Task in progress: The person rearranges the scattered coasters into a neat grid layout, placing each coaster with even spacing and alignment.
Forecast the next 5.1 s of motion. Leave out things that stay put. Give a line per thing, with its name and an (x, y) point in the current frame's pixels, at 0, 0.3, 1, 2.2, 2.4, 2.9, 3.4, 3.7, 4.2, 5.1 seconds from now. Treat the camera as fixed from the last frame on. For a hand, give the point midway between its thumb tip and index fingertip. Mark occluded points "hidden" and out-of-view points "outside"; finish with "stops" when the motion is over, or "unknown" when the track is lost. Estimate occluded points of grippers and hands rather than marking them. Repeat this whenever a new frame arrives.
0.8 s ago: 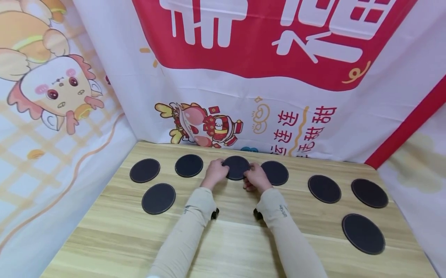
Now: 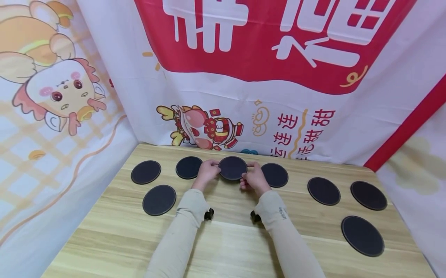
round black coaster: (232, 168) (228, 168) (221, 174) (217, 181) stops
round black coaster: (274, 175) (274, 175) (274, 175) (274, 175) (274, 175) (274, 175) (273, 175) (273, 175) (273, 174) (265, 169)
left hand: (217, 166) (214, 165) (209, 171) (205, 178) (205, 178) (211, 174) (244, 171) (258, 172) (262, 170) (250, 166)
right hand: (241, 168) (235, 168) (229, 174) (229, 181) (229, 181) (247, 174) (279, 173) (284, 179) (281, 175) (273, 166)

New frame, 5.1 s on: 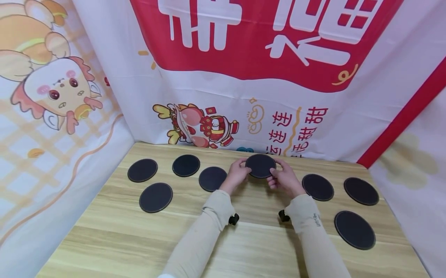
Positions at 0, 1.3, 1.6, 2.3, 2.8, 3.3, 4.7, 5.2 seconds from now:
round black coaster: (261, 166) (246, 176) (245, 179) (243, 181) stops
left hand: (246, 163) (232, 174) (231, 178) (230, 179) (230, 180) (230, 180) (299, 188) (300, 183)
right hand: (268, 163) (253, 173) (252, 176) (250, 177) (249, 178) (249, 179) (320, 187) (322, 190)

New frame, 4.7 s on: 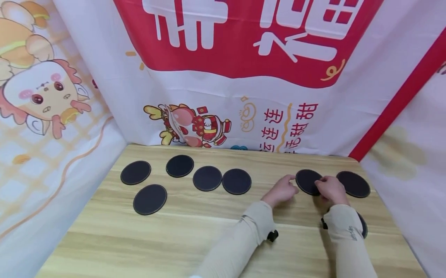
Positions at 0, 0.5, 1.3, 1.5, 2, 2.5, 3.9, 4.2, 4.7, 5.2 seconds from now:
round black coaster: (310, 182) (306, 182) (293, 176) (287, 174) (271, 178) (266, 176) (266, 179) (270, 179) (266, 181) (266, 182)
left hand: (292, 184) (293, 179) (277, 173) (271, 170) (256, 173) (251, 174) (252, 177) (252, 179) stops
right hand: (313, 182) (315, 185) (300, 176) (295, 174) (278, 176) (274, 175) (274, 177) (277, 178) (274, 179) (274, 180)

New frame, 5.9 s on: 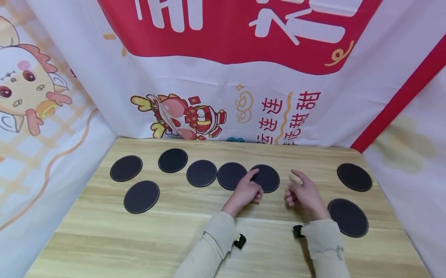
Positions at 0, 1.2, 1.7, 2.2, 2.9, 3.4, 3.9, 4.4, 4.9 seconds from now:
round black coaster: (348, 218) (349, 218) (326, 193) (302, 176) (300, 173) (299, 174) (297, 175) stops
left hand: (257, 179) (332, 211) (305, 190) (286, 177) (283, 174) (283, 176) stops
right hand: (287, 177) (359, 220) (338, 192) (312, 172) (310, 170) (310, 171) (308, 174) (307, 176) (306, 179)

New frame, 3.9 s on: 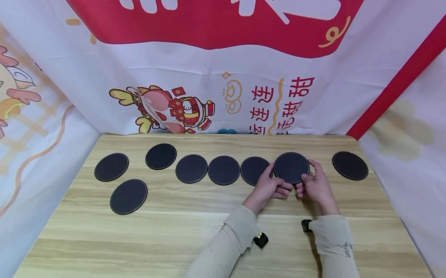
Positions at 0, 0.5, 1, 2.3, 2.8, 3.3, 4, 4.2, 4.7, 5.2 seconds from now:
round black coaster: (350, 165) (350, 165) (350, 165) (350, 165) (347, 167) (338, 183) (339, 183) (338, 181) (322, 175) (300, 176)
left hand: (275, 171) (274, 171) (275, 171) (276, 173) (277, 175) (314, 182) (322, 178) (317, 177) (302, 172) (278, 168)
right hand: (303, 166) (301, 169) (301, 172) (318, 173) (338, 178) (355, 185) (354, 188) (352, 186) (335, 177) (310, 177)

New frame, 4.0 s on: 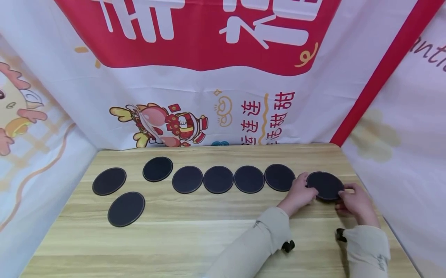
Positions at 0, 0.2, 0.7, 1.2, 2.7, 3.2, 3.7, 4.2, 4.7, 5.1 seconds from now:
round black coaster: (325, 186) (324, 184) (307, 179) (287, 180) (221, 191) (199, 198) (179, 210) (177, 218) stops
left hand: (308, 181) (303, 180) (289, 175) (267, 173) (205, 186) (186, 193) (168, 204) (164, 214) stops
right hand: (337, 189) (336, 187) (318, 179) (296, 179) (231, 186) (208, 192) (188, 204) (186, 213) stops

